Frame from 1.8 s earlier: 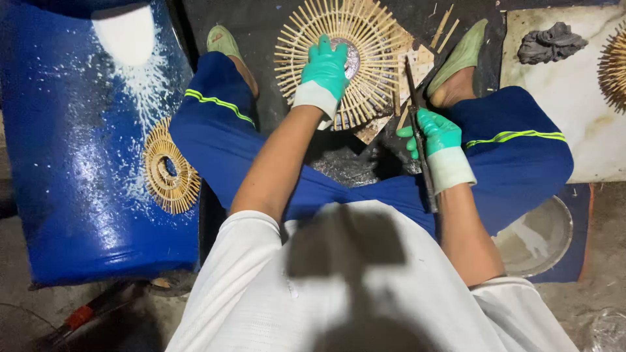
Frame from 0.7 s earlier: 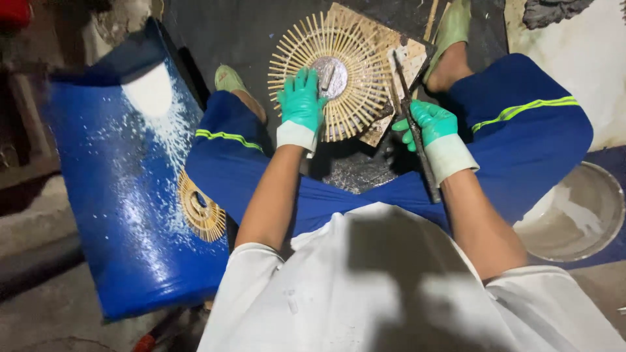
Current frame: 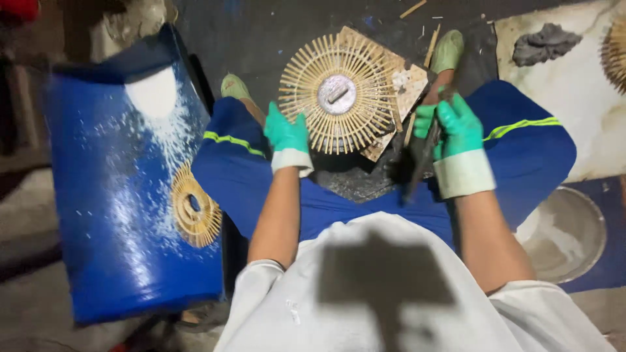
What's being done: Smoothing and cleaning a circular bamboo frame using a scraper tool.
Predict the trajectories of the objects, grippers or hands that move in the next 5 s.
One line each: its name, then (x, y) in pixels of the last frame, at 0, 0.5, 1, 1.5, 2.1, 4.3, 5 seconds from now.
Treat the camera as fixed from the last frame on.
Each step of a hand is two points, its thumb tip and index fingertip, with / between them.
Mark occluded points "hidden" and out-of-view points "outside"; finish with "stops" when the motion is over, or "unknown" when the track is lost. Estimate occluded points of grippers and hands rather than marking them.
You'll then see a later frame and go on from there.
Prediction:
circular bamboo frame: (337, 95) (335, 94) (334, 94) (337, 74) (385, 17) outside outside
circular bamboo frame: (195, 203) (195, 203) (195, 203) (195, 203) (195, 203) (195, 203) (232, 116)
long dark metal scraper: (425, 152) (409, 5) (394, 6) outside (489, 63) hidden hidden
left hand: (301, 114)/(270, 101) (312, 114)/(309, 107) (315, 116)/(311, 110) (303, 113)/(300, 106) (290, 85)/(284, 77) (235, 148)/(205, 144) (249, 124)/(230, 120)
right hand: (443, 105)/(439, 92) (391, 10)/outside (395, 11)/(381, 4) (388, 0)/outside (464, 52)/(460, 57) outside/(617, 31) unknown

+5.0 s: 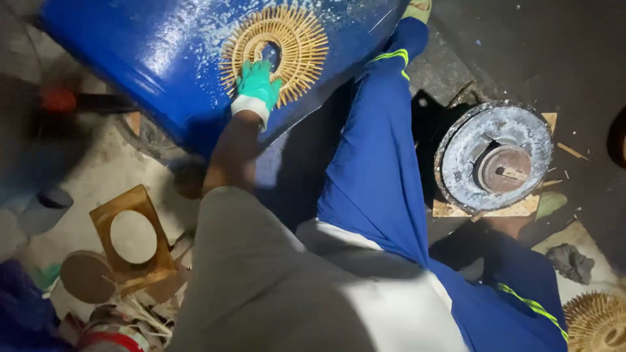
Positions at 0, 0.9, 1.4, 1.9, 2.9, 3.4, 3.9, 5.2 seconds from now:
circular bamboo frame: (273, 57) (251, 22) (483, 176) (461, 161) (465, 169) stops
long dark metal scraper: hidden hidden (542, 244) (516, 220) (523, 232) (521, 223) (521, 220) (529, 230)
round metal mold with hub: (501, 164) (501, 164) (501, 164) (501, 164) (501, 164) (501, 164) (501, 164) (481, 179)
left hand: (281, 84)/(268, 62) (239, 32)/(247, 3) (449, 206)/(479, 211) (407, 149)/(414, 122) (430, 154)/(433, 145) (443, 163)/(453, 155) (438, 162)/(447, 154) (468, 206)/(491, 170)

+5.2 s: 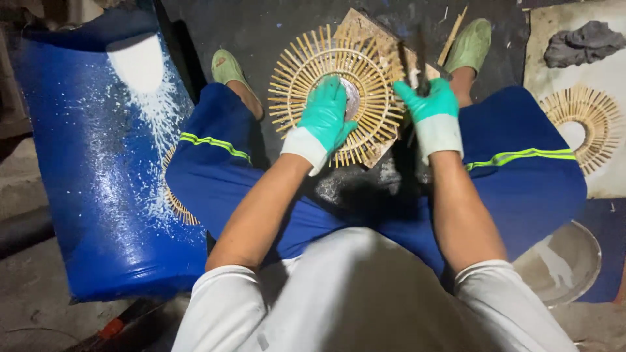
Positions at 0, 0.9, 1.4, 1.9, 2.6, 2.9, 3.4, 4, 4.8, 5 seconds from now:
long dark metal scraper: (419, 98) (408, 72) (421, 94) (409, 147) (400, 168) (420, 182) (413, 175) (398, 164) (464, 183) (507, 157)
left hand: (355, 123)/(343, 83) (348, 112)/(344, 85) (351, 118)/(347, 77) (351, 109)/(343, 79) (352, 107)/(337, 79) (352, 108)/(336, 79) (340, 118)/(338, 86) (349, 117)/(342, 82) (341, 117)/(343, 87) (348, 120)/(337, 77)
right hand: (394, 85)/(408, 78) (370, 79)/(412, 55) (408, 71)/(425, 72) (413, 144)/(404, 130) (400, 148)/(396, 135) (419, 160)/(413, 149) (416, 158)/(409, 148) (398, 147)/(391, 137) (464, 155)/(466, 130) (455, 150)/(447, 131)

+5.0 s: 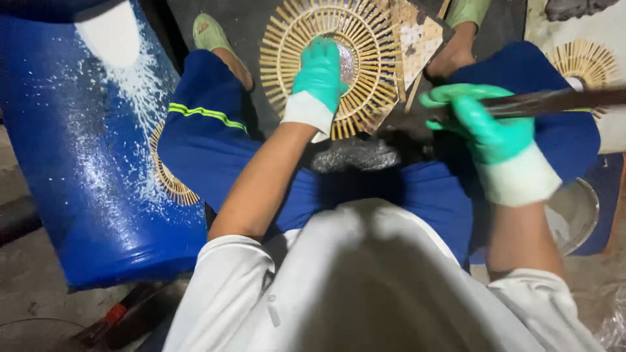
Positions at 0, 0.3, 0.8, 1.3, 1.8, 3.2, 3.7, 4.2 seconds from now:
long dark metal scraper: (518, 106) (457, 126) (464, 130) (453, 140) (440, 146) (442, 115) (420, 138) (423, 146)
left hand: (343, 91)/(330, 45) (332, 88)/(328, 43) (324, 85)/(334, 51) (325, 84)/(342, 60) (330, 84)/(345, 67) (339, 88)/(334, 56) (341, 88)/(335, 53) (336, 84)/(339, 57)
right hand: (464, 103)/(454, 85) (403, 108)/(398, 95) (406, 110)/(402, 98) (405, 113)/(402, 101) (398, 119)/(396, 106) (447, 91)/(429, 85) (421, 116)/(411, 104) (424, 126)/(413, 114)

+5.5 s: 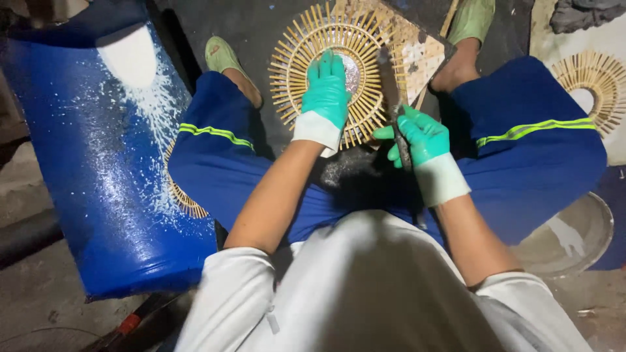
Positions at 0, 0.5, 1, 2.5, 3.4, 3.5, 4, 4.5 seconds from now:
long dark metal scraper: (401, 137) (422, 158) (450, 151) (463, 117) (421, 138) (427, 150) (418, 139) (468, 113)
left hand: (346, 90)/(337, 51) (338, 90)/(339, 54) (337, 89)/(343, 63) (345, 101)/(332, 60) (343, 98)/(335, 58) (340, 94)/(336, 59) (338, 101)/(351, 66) (334, 99)/(350, 65)
right hand: (401, 118)/(394, 106) (422, 136)/(413, 125) (447, 124)/(442, 111) (450, 96)/(430, 103) (423, 127)/(405, 117) (423, 127)/(405, 118) (418, 124)/(404, 112) (446, 105)/(448, 75)

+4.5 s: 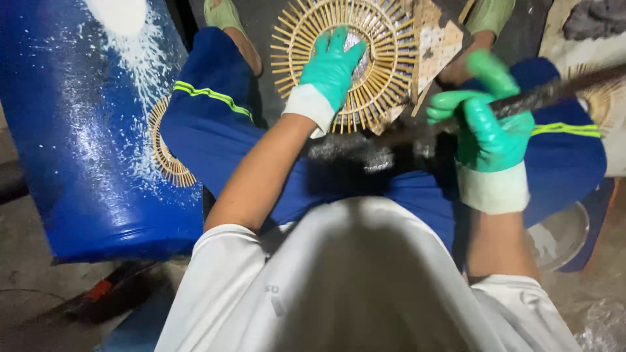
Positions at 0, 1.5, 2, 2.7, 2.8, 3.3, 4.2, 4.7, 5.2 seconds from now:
circular bamboo frame: (342, 59) (342, 68) (342, 68) (351, 70) (354, 73) (358, 70) (358, 66) (354, 65) (357, 71)
long dark metal scraper: (494, 110) (410, 34) (410, 28) (420, 29) (416, 52) (427, 52) (423, 51) (416, 47) (422, 69)
round metal mold with hub: (347, 59) (355, 78) stops
left hand: (341, 79)/(362, 43) (317, 91)/(302, 60) (326, 90)/(312, 67) (306, 88)/(306, 73) (308, 76)/(307, 58) (329, 74)/(333, 48) (329, 56)/(329, 53) (322, 70)/(328, 62) (321, 81)/(309, 59)
right hand: (473, 99)/(477, 66) (363, 62)/(380, 60) (339, 38)/(363, 37) outside/(421, 11) (424, 19)/(420, 62) (392, 57)/(397, 83) (382, 49)/(398, 68) (374, 33)/(394, 49) (438, 95)/(432, 110)

